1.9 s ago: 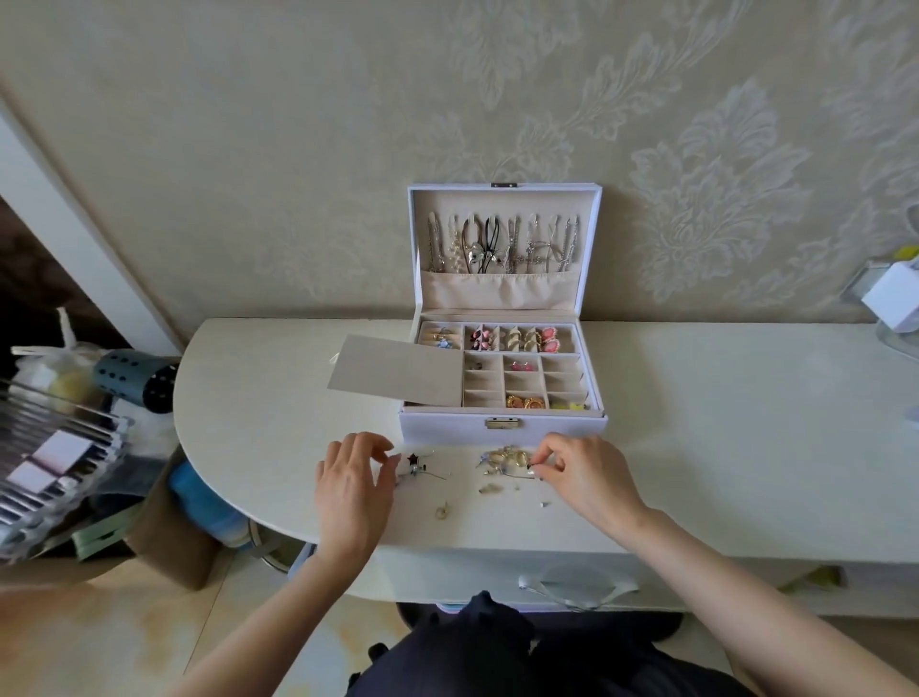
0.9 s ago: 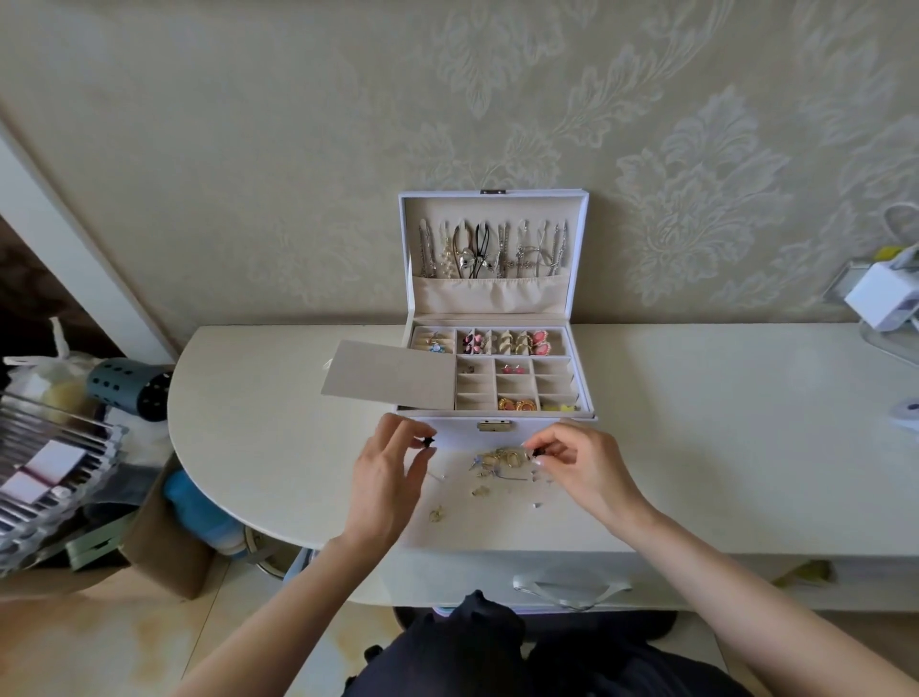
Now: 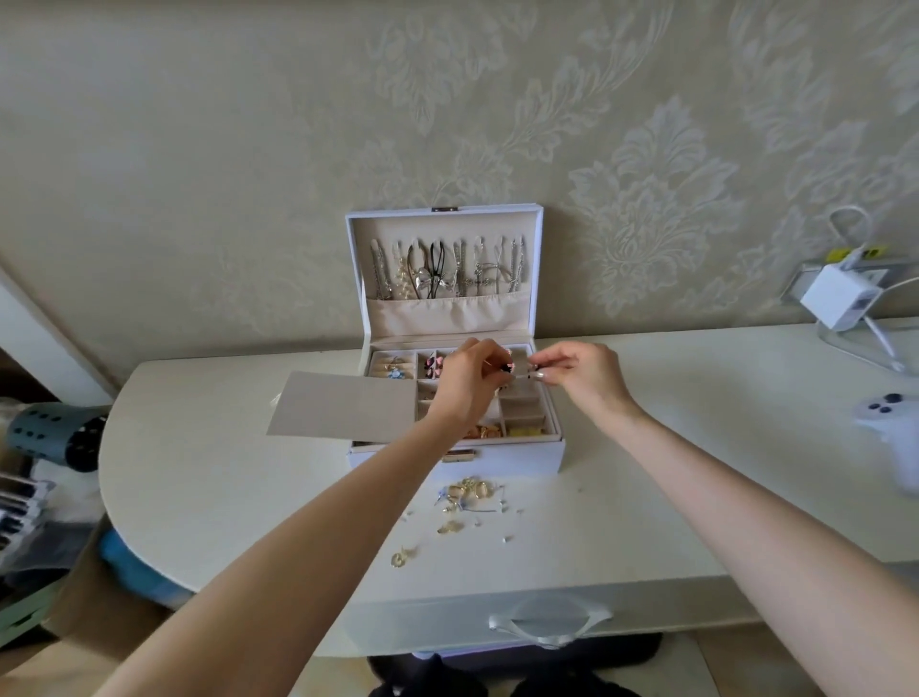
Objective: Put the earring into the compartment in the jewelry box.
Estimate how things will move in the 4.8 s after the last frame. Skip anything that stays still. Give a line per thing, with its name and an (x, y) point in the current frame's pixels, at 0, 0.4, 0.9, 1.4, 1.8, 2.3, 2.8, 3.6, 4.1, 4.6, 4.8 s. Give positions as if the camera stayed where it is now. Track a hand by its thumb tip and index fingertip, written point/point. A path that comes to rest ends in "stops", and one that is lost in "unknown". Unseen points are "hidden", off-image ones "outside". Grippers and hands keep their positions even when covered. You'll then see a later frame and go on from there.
black star earring: (508, 368) (519, 368) (515, 379) (512, 389) stops
black star earring: (534, 371) (533, 370) (526, 371) (517, 389) stops
large gold earring: (458, 492) (458, 492) (458, 492) (458, 492) (458, 492) (458, 492) (459, 492) (516, 400) (513, 409) stops
large gold earring: (477, 489) (477, 489) (477, 489) (477, 489) (477, 489) (477, 489) (475, 493) (532, 398) (529, 409) stops
left hand: (507, 375)/(504, 362) (517, 372)/(515, 364) (511, 368)/(511, 368) (497, 370)/(498, 367) (460, 444)/(457, 442) (460, 471)/(448, 454) (454, 479)/(443, 470) (519, 388)/(502, 388) (447, 431)/(432, 434) (433, 499)/(435, 484) (439, 494)/(431, 490)
right hand: (545, 379)/(532, 364) (542, 376)/(531, 360) (541, 376)/(526, 361) (533, 376)/(522, 374) (496, 452)/(488, 452) (481, 476)/(481, 465) (483, 494)/(482, 486) (545, 395)/(532, 395) (493, 447)/(487, 450) (460, 506)/(461, 502) (463, 504)/(464, 501)

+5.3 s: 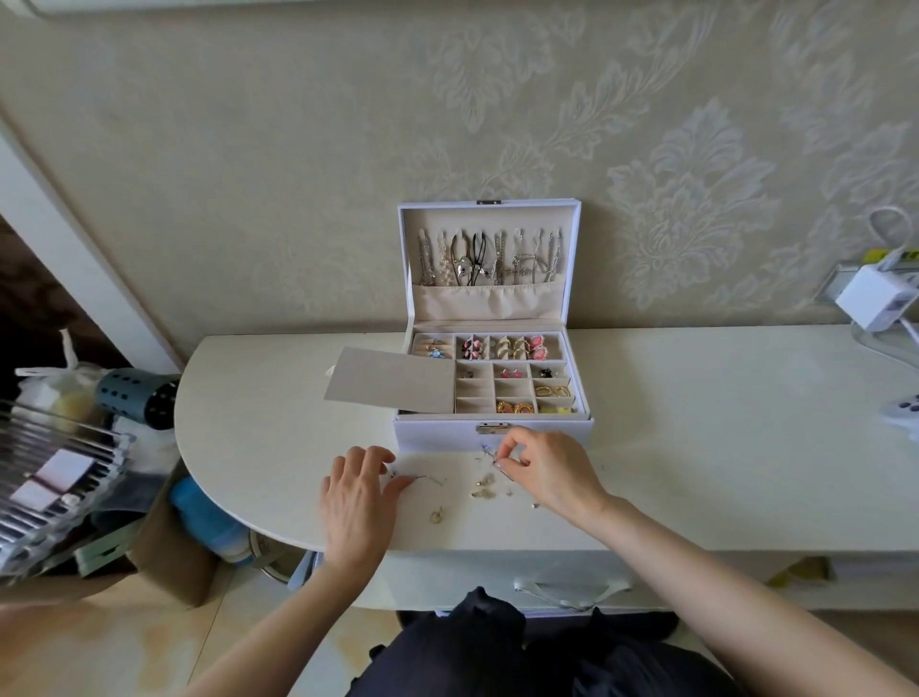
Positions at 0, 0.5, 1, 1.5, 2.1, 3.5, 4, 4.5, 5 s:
blue dangling earring: (392, 473) (451, 412) (504, 370) (496, 367) (506, 389) stops
blue dangling earring: (491, 456) (513, 408) (550, 370) (515, 371) (520, 384) stops
small gold and white earring: (482, 494) (482, 494) (482, 494) (482, 494) (482, 494) (482, 494) (482, 494) (480, 496) (479, 449)
small gold and white earring: (485, 480) (485, 480) (485, 480) (485, 480) (485, 480) (483, 481) (490, 466) (500, 464) (499, 448)
left hand: (403, 479)/(387, 467) (446, 405)/(440, 413) (502, 370)/(492, 373) (481, 366)/(477, 359) (472, 398)/(491, 384) (452, 514)/(439, 493) (437, 492)/(432, 490) (476, 491)/(465, 480) (477, 442)/(469, 441)
right hand: (496, 453)/(502, 456) (519, 403)/(524, 409) (554, 363)/(561, 370) (524, 370)/(523, 373) (534, 368)/(516, 371) (486, 473)/(484, 469) (493, 465)/(499, 462) (513, 468)/(501, 460) (512, 439)/(499, 427)

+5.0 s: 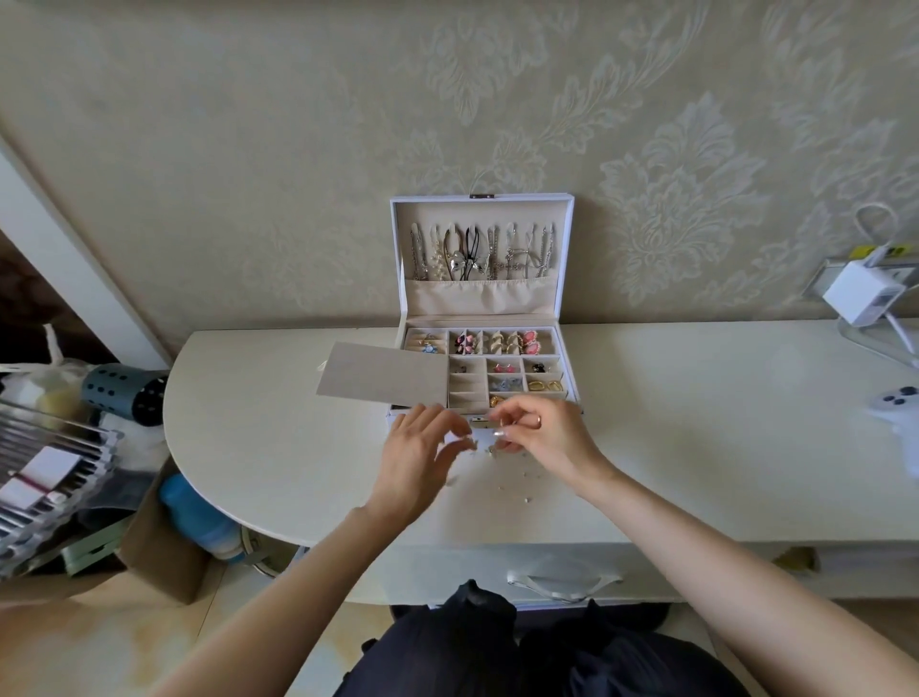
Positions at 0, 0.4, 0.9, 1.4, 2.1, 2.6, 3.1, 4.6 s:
small gold and white earring: (472, 444) (466, 375) (458, 385) (458, 385) (458, 385) hidden hidden hidden
small gold and white earring: (492, 443) (479, 374) (469, 386) (469, 386) (469, 386) hidden hidden hidden
gold hoop earring: (444, 475) (444, 475) (444, 475) (442, 476) (440, 476) (457, 392) (457, 385) hidden
gold hoop earring: (494, 452) (494, 452) (494, 452) (495, 451) (498, 458) (498, 399) (483, 390) (494, 378)
left hand: (471, 437)/(462, 436) (454, 366)/(457, 364) (442, 367)/(442, 355) (456, 481)/(435, 464) (447, 474)/(435, 474) (459, 403)/(450, 401) (451, 398)/(445, 386) (454, 385)/(456, 383)
right hand: (506, 433)/(492, 421) (482, 371)/(477, 367) (495, 356)/(488, 348) (494, 453)/(496, 440) (490, 454)/(500, 451) (505, 401)/(509, 400) (487, 395)/(483, 383) (496, 377)/(496, 384)

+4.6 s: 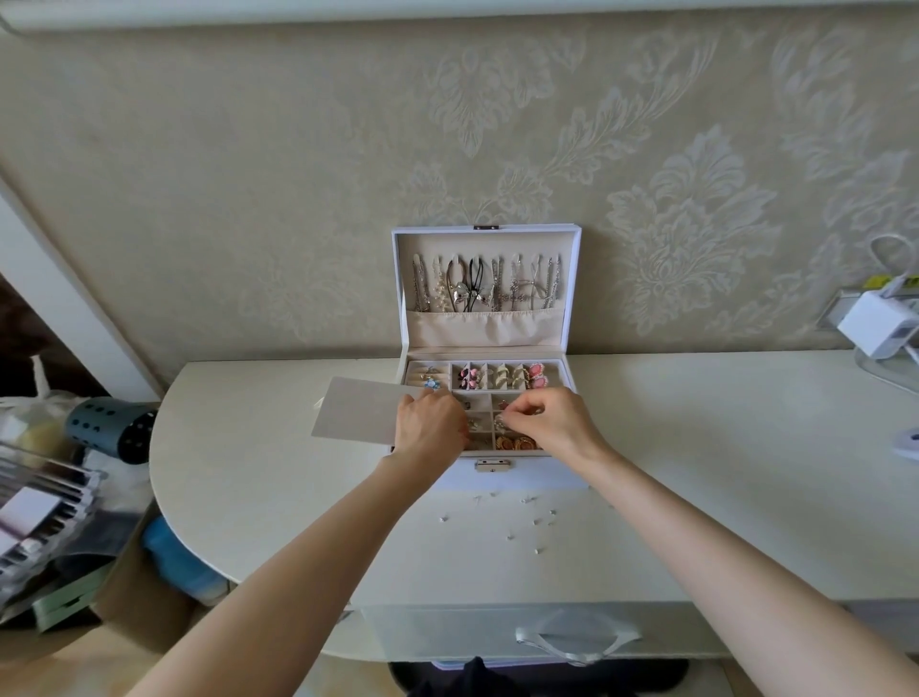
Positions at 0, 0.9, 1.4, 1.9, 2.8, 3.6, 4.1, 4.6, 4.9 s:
gold hoop earring: (500, 415) (500, 413) (499, 413) (498, 411) (475, 417) (466, 439) (465, 440) (480, 443) (480, 443)
left hand: (457, 423)/(459, 420) (473, 435)/(489, 434) (483, 427)/(484, 422) (466, 423)/(481, 421) (457, 417)/(456, 417) (445, 405)/(439, 408) (433, 403)/(427, 405) (458, 420)/(463, 422) (437, 411)/(439, 419)
right hand: (502, 416)/(502, 423) (519, 419)/(503, 412) (506, 421)/(498, 410) (512, 417)/(498, 408) (477, 427)/(474, 414) (466, 425)/(456, 431) (474, 432)/(468, 440) (528, 419)/(528, 417) (528, 426)/(530, 427)

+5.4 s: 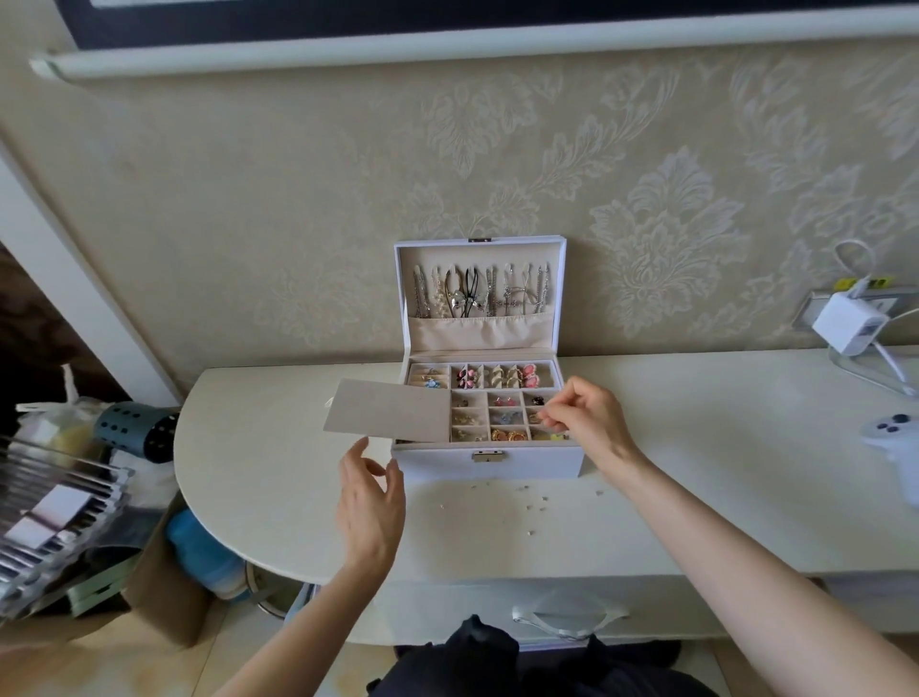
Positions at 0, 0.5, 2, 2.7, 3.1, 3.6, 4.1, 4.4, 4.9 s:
beige compartment cover flap: (389, 411) (492, 376) (501, 413) stops
tiny pearl stud earring: hidden hidden (530, 421) (501, 415) (497, 408) (482, 391) (481, 401) (484, 416) (489, 440)
tiny pearl stud earring: hidden hidden hidden (539, 498) (525, 437) (489, 391) (488, 398) (495, 399) (498, 397)
left hand: (387, 460)/(364, 440) (457, 467)/(459, 424) (525, 423)/(517, 419) (503, 422)/(501, 424) (497, 413)/(491, 414) (487, 397)/(470, 402) (483, 406)/(461, 389) (475, 400)/(468, 385) (487, 441)/(490, 435)
right hand: (554, 416)/(557, 417) (589, 426)/(591, 413) (536, 425)/(535, 410) (544, 495)/(541, 495) (530, 434)/(536, 437) (493, 393)/(492, 388) (493, 399)/(490, 393) (501, 403)/(490, 386) (504, 401)/(491, 382)

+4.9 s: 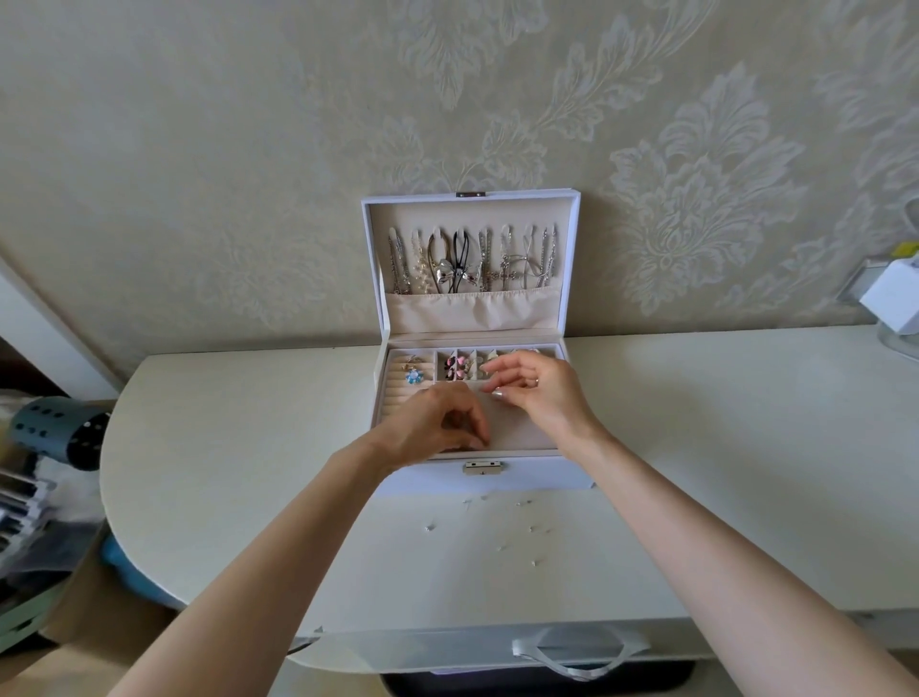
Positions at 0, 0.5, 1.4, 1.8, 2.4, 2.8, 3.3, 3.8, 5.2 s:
tiny pearl stud earring: (484, 446) (459, 391) (447, 374) (437, 373) (446, 378) (446, 382) (447, 390) (448, 371) (448, 380)
tiny pearl stud earring: (494, 392) (492, 389) (477, 390) (458, 383) (485, 386) (492, 386) stops
left hand: (481, 446)/(485, 439) (455, 394)/(454, 391) (444, 377)/(442, 375) (433, 378)/(432, 374) (441, 380)/(444, 378) (443, 382)/(439, 381) (441, 389)/(433, 388) (439, 373)/(444, 371) (441, 384)/(446, 378)
right hand: (501, 396)/(485, 374) (495, 394)/(486, 362) (477, 392)/(479, 387) (457, 378)/(462, 379) (486, 385)/(474, 367) (499, 390)/(488, 388) stops

